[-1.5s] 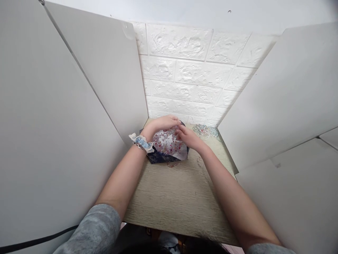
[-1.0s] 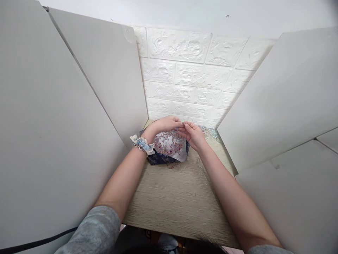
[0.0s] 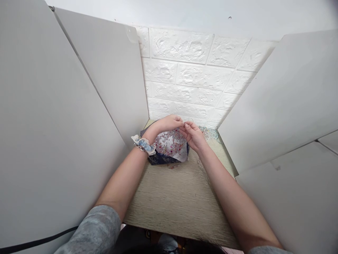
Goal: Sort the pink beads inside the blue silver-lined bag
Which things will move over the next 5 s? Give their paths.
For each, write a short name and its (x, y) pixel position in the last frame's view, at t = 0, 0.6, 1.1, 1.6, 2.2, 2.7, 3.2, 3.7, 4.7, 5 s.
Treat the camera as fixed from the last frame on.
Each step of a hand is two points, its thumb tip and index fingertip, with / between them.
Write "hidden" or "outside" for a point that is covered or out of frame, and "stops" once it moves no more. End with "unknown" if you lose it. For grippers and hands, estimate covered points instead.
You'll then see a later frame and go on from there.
left hand: (186, 125)/(180, 129) (185, 126)/(179, 130) (185, 123)/(180, 128) (185, 124)/(183, 129) (187, 119)/(183, 122) (186, 117)/(183, 120) (184, 122)/(181, 124) (186, 126)/(181, 129) stops
right hand: (185, 125)/(186, 124) (184, 127)/(184, 125) (184, 125)/(184, 125) (185, 123)/(184, 126) (171, 144)/(169, 147) (170, 147)/(168, 148) (171, 139)/(172, 142) (190, 124)/(188, 124) stops

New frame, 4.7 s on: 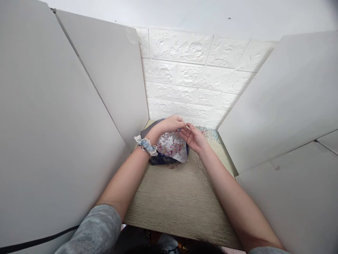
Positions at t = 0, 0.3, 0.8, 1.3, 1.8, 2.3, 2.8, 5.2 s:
left hand: (187, 127)/(181, 129) (186, 127)/(180, 127) (187, 126)/(181, 129) (186, 126)/(181, 128) (187, 127)/(181, 129) (185, 127)/(180, 129) (186, 128)/(181, 130) (189, 116)/(193, 125)
right hand: (189, 125)/(187, 125) (190, 124)/(188, 125) (189, 124)/(187, 125) (190, 125)/(188, 125) (189, 126)/(187, 125) (190, 126)/(188, 125) (189, 126)/(187, 125) (214, 120)/(208, 124)

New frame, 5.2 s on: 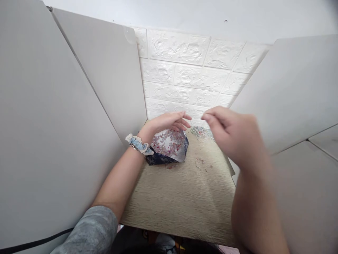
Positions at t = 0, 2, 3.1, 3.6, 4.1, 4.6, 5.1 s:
left hand: (186, 116)/(191, 125) (183, 131)/(190, 126) (182, 134)/(189, 129) (181, 132)/(186, 130) (177, 127)/(176, 130) (171, 121)/(168, 128) (172, 126)/(170, 130)

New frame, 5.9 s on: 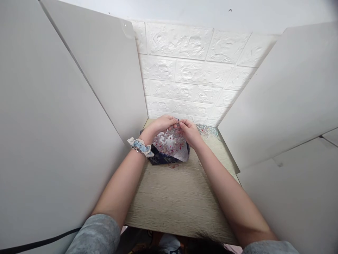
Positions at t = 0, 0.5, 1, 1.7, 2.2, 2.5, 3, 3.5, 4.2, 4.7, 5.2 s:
left hand: (179, 122)/(176, 128) (181, 121)/(179, 127) (180, 121)/(178, 126) (178, 120)/(176, 124) (175, 112)/(171, 119) (175, 114)/(172, 119) (174, 119)/(172, 122) (180, 122)/(177, 127) (178, 124)/(176, 128) (178, 125)/(175, 128) (181, 122)/(178, 127)
right hand: (180, 123)/(179, 124) (181, 123)/(180, 124) (180, 124)/(180, 124) (178, 124)/(178, 125) (169, 141)/(169, 143) (173, 147)/(169, 148) (173, 147)/(172, 150) (180, 123)/(179, 124) (180, 124)/(177, 123) (180, 124)/(177, 124) (181, 121)/(178, 121)

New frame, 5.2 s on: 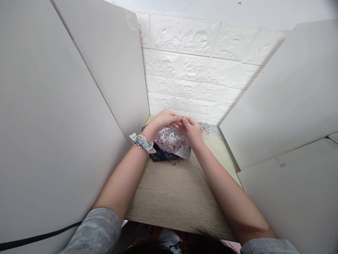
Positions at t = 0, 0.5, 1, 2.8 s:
left hand: (183, 120)/(180, 124) (183, 119)/(183, 123) (184, 120)/(184, 123) (176, 128)/(175, 131)

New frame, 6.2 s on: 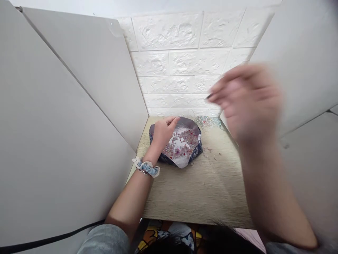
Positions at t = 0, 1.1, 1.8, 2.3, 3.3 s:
left hand: (179, 119)/(180, 123) (180, 111)/(181, 118) stops

